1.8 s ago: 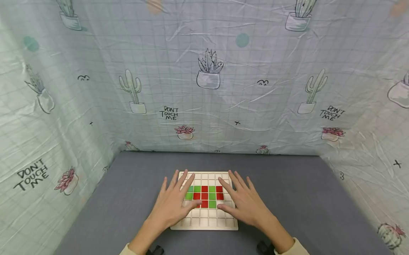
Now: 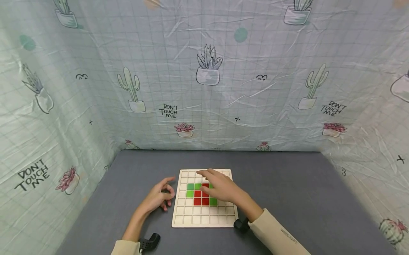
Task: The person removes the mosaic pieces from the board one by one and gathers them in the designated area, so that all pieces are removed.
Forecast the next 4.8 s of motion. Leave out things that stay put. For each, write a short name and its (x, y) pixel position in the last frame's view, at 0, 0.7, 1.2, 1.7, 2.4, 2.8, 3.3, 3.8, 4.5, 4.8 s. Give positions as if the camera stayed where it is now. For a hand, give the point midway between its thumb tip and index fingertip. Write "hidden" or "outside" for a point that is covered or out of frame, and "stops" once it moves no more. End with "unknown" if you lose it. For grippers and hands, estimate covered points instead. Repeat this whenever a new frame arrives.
left hand: (174, 186) (177, 194) stops
right hand: (197, 180) (193, 181) (189, 183) (189, 186) (188, 186) (188, 187) (187, 187) (188, 187) stops

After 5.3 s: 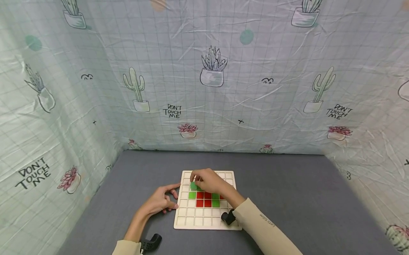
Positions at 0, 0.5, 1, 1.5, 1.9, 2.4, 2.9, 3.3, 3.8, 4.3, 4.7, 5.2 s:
teal-green square tile: (194, 186) (199, 182) (209, 180) (224, 177) (237, 174) (244, 175) stops
right hand: (191, 183) (197, 180) (207, 178) (222, 175) (236, 172) (242, 173) (243, 176) (245, 175) (245, 175) (245, 175) (245, 175) (235, 171)

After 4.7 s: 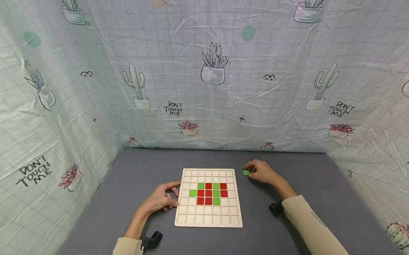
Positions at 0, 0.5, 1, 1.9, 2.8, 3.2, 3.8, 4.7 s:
light green square tile: (193, 193) (193, 193) (193, 193) (193, 193) (192, 193) (192, 192) (192, 192) (218, 177)
right hand: (245, 173) (235, 169) (212, 174) (190, 190) (190, 194) (190, 194) (191, 190) (216, 175)

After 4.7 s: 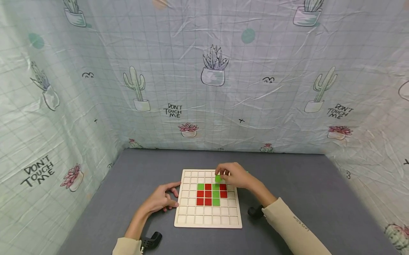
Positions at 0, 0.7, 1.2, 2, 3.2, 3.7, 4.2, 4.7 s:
light green square tile: (218, 178) (242, 172) (252, 171) (256, 173) stops
right hand: (216, 177) (240, 171) (251, 169) (256, 172) (256, 174) (256, 174) (256, 174) (254, 172)

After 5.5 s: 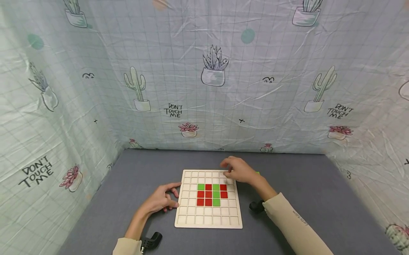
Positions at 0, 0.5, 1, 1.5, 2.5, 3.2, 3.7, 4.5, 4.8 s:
light green square tile: (201, 187) (201, 187) (201, 187) (201, 187) (201, 187) (201, 187) (202, 185) (223, 177) (233, 174)
right hand: (221, 171) (207, 175) (200, 181) (199, 187) (199, 187) (200, 184) (201, 183) (222, 175) (232, 172)

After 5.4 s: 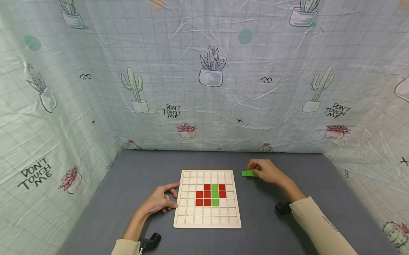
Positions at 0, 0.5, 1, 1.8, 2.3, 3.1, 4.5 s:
light green square tile: (250, 173) (262, 174) (267, 174) stops
right hand: (249, 171) (261, 171) (265, 172) (265, 175) (265, 175) (265, 175) (212, 179)

